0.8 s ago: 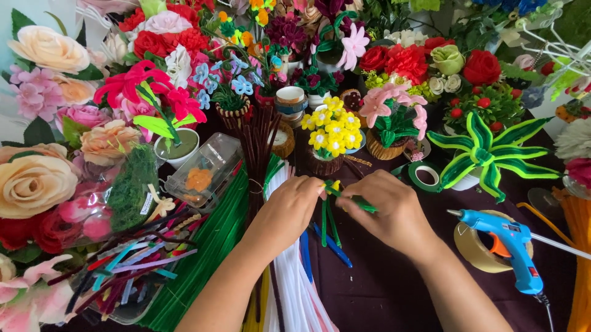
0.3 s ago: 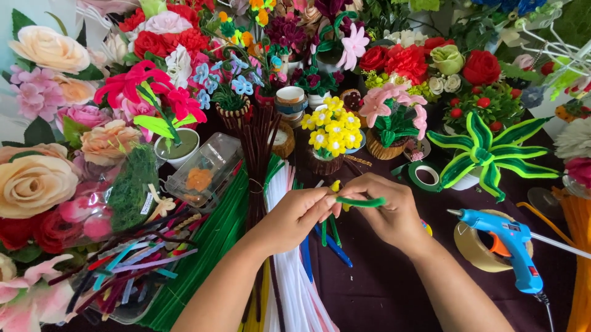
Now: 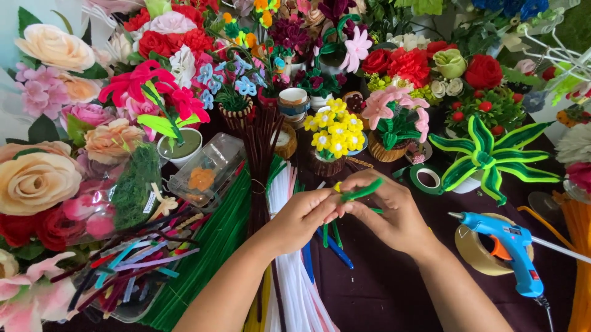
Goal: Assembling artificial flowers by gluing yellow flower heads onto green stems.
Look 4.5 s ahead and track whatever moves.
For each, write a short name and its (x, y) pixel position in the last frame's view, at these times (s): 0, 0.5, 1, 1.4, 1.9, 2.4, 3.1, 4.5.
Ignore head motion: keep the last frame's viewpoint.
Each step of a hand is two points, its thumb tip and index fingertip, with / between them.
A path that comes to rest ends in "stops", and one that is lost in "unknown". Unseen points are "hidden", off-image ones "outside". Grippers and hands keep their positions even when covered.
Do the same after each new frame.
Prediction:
green pipe cleaner stem: (362, 192) (355, 166) (358, 176) (367, 200) (336, 196) (337, 201) (341, 207) hidden
left hand: (334, 197)/(336, 220) (334, 191)/(339, 212) (329, 202)/(332, 220) (330, 210)/(335, 218) (331, 201)/(332, 223) (327, 203)/(318, 227) (328, 202)/(327, 226) (326, 202)/(323, 217)
right hand: (344, 204)/(340, 194) (346, 191)/(344, 187) (346, 200)/(338, 199) (345, 202)/(339, 206) (357, 186)/(343, 193) (341, 198)/(343, 203) (349, 203)/(340, 208) (341, 193)/(340, 194)

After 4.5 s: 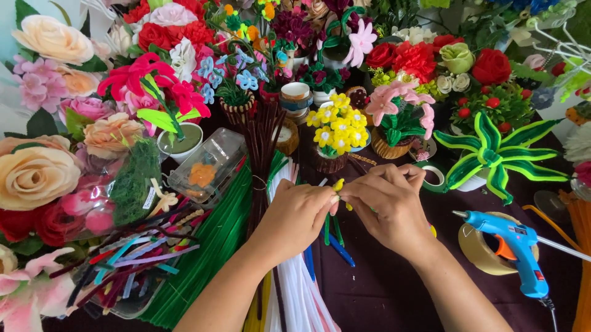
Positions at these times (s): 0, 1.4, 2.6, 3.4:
green pipe cleaner stem: hidden (332, 208) (315, 188) (322, 198)
yellow pipe cleaner flower head: hidden (326, 167) (287, 144) (297, 145)
left hand: (330, 200)/(326, 215) (343, 187)/(344, 182) (299, 164)/(311, 160) (306, 167)/(318, 169)
right hand: (345, 191)/(344, 192) (339, 192)/(334, 189) (334, 193)/(323, 190) (334, 205)/(326, 206)

